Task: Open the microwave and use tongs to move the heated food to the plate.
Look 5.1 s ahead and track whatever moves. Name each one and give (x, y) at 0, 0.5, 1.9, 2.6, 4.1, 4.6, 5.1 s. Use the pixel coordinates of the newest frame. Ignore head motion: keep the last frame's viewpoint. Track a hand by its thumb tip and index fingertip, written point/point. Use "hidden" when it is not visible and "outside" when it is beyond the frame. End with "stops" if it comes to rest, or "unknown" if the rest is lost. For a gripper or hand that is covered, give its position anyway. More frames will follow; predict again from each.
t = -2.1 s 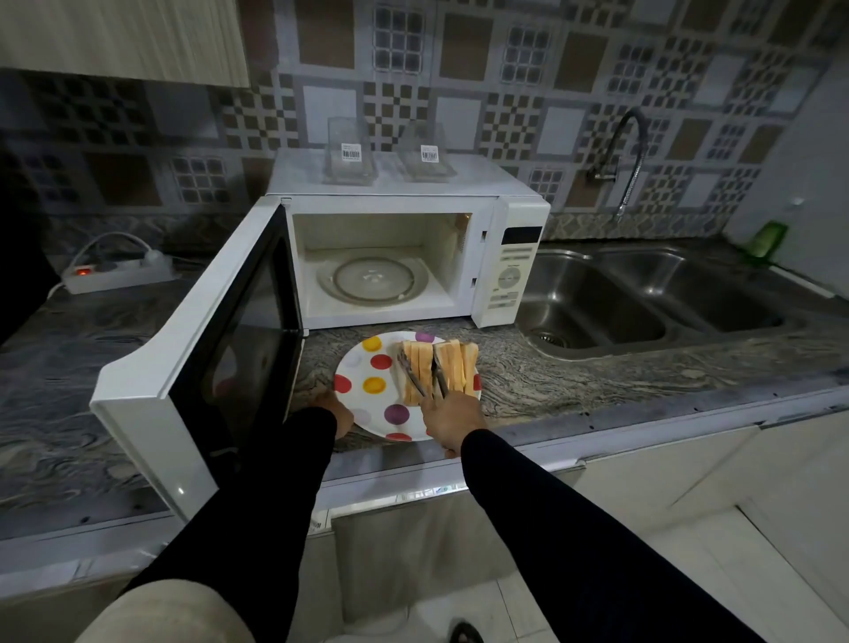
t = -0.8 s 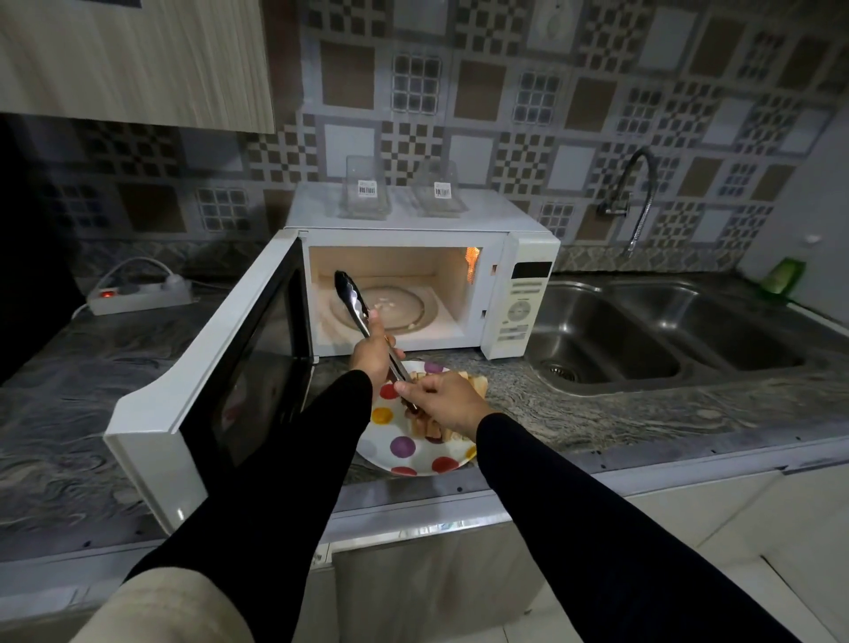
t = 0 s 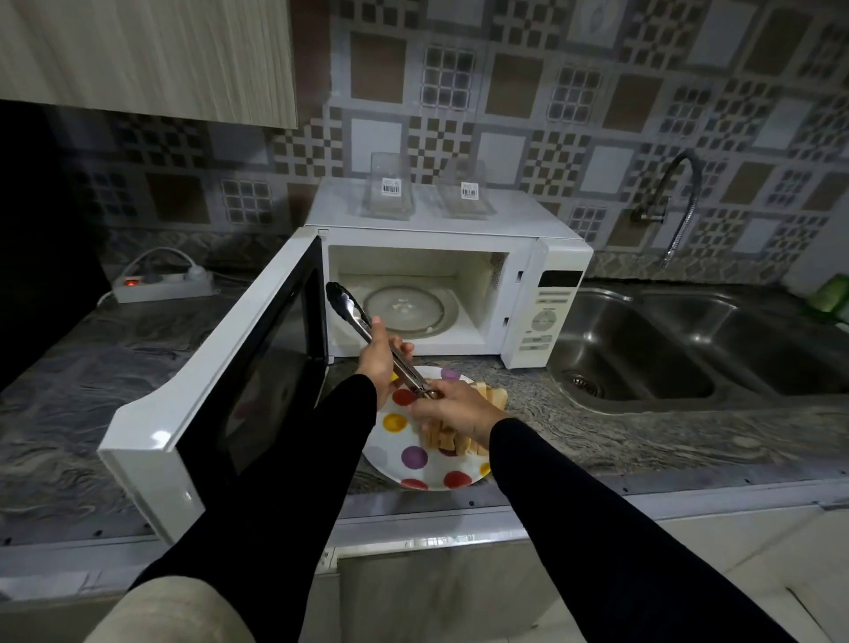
metal tongs: (383, 343) (390, 337) (427, 364) (400, 436) (394, 439) (398, 460) (402, 536)
white polka-dot plate: (427, 430) (427, 430) (427, 430) (427, 430) (428, 430) (436, 451) (443, 519)
toasted sandwiches: (463, 419) (463, 419) (463, 419) (463, 419) (465, 416) (475, 443) (497, 516)
left hand: (379, 315)/(398, 347) (383, 310)/(403, 342) (429, 360)/(426, 368) (399, 432)/(382, 432) (363, 412)/(338, 404) (366, 429)/(346, 424) (352, 504)/(324, 497)
right hand: (408, 409)/(414, 404) (409, 387)/(424, 410) (433, 396)/(434, 400) (398, 472)/(421, 472) (494, 437)/(492, 442) (509, 466)/(503, 471) (530, 534)/(522, 524)

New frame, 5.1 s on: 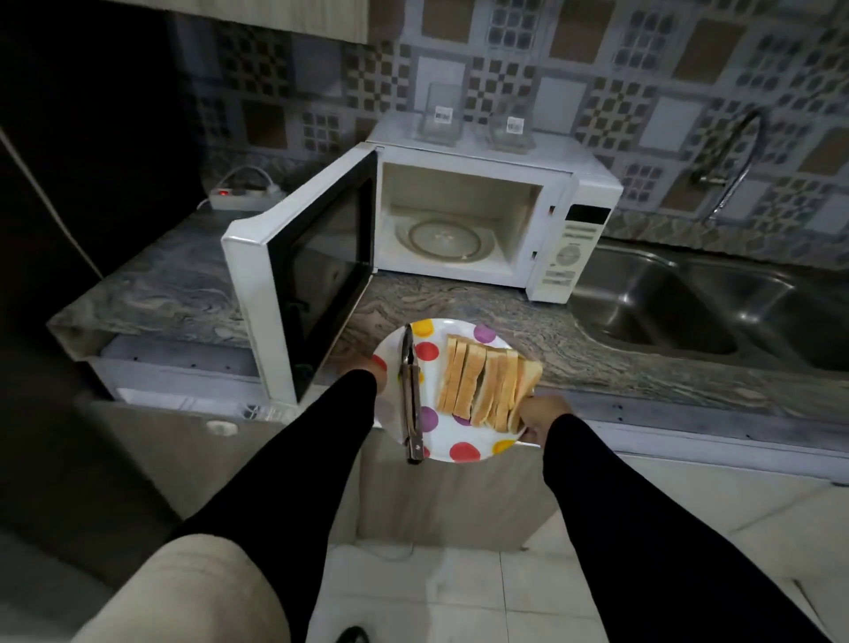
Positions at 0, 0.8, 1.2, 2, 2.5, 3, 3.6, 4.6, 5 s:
metal tongs: (411, 395) (256, 575) (72, 537) (100, 346) (145, 315) (159, 308) (155, 306) (155, 270) (155, 270)
white polka-dot plate: (446, 390) (314, 545) (144, 512) (154, 325) (195, 296) (209, 296) (208, 297) (202, 291) (202, 291)
toasted sandwiches: (487, 383) (362, 530) (189, 498) (183, 313) (219, 285) (231, 284) (228, 286) (216, 279) (216, 279)
white microwave door with dark window: (318, 265) (318, 265) (318, 265) (318, 265) (318, 265) (318, 265) (318, 265) (325, 247) (375, 263)
left hand: (376, 360)/(356, 357) (189, 555)/(180, 564) outside (33, 293)/(34, 314) (97, 273)/(98, 278) (124, 270)/(124, 277) (123, 272)/(125, 278) (270, 210)/(293, 185) (348, 215)/(378, 168)
right hand: (516, 415)/(511, 408) (410, 543)/(402, 561) (238, 517)/(236, 519) (221, 336)/(225, 340) (244, 302)/(244, 297) (260, 291)/(253, 309) (259, 294)/(248, 306) (281, 229)/(300, 206) (381, 255)/(409, 216)

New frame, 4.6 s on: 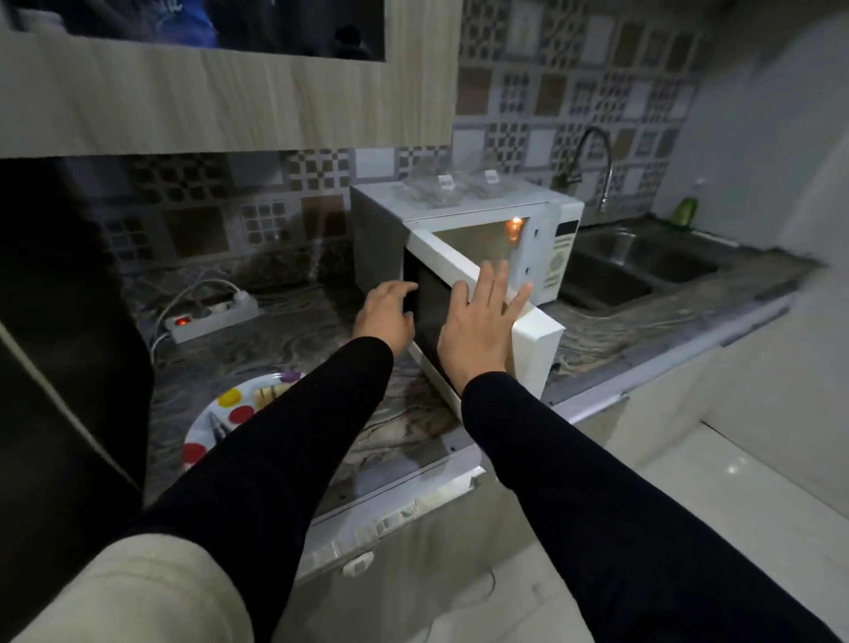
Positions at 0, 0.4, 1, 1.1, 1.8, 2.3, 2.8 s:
white microwave door with dark window: (458, 325) (489, 322) (499, 292) (497, 291) (476, 272) stops
left hand: (403, 311)/(409, 280) (460, 290)/(476, 242) (504, 262)/(498, 225) (505, 263)/(498, 224) (501, 248)/(486, 211) (494, 249)/(478, 206) (486, 249)/(473, 207)
right hand: (458, 322)/(465, 296) (542, 311)/(551, 272) (576, 269)/(572, 227) (575, 264)/(571, 223) (544, 229)/(541, 203) (534, 215)/(527, 197) (529, 210)/(520, 199)

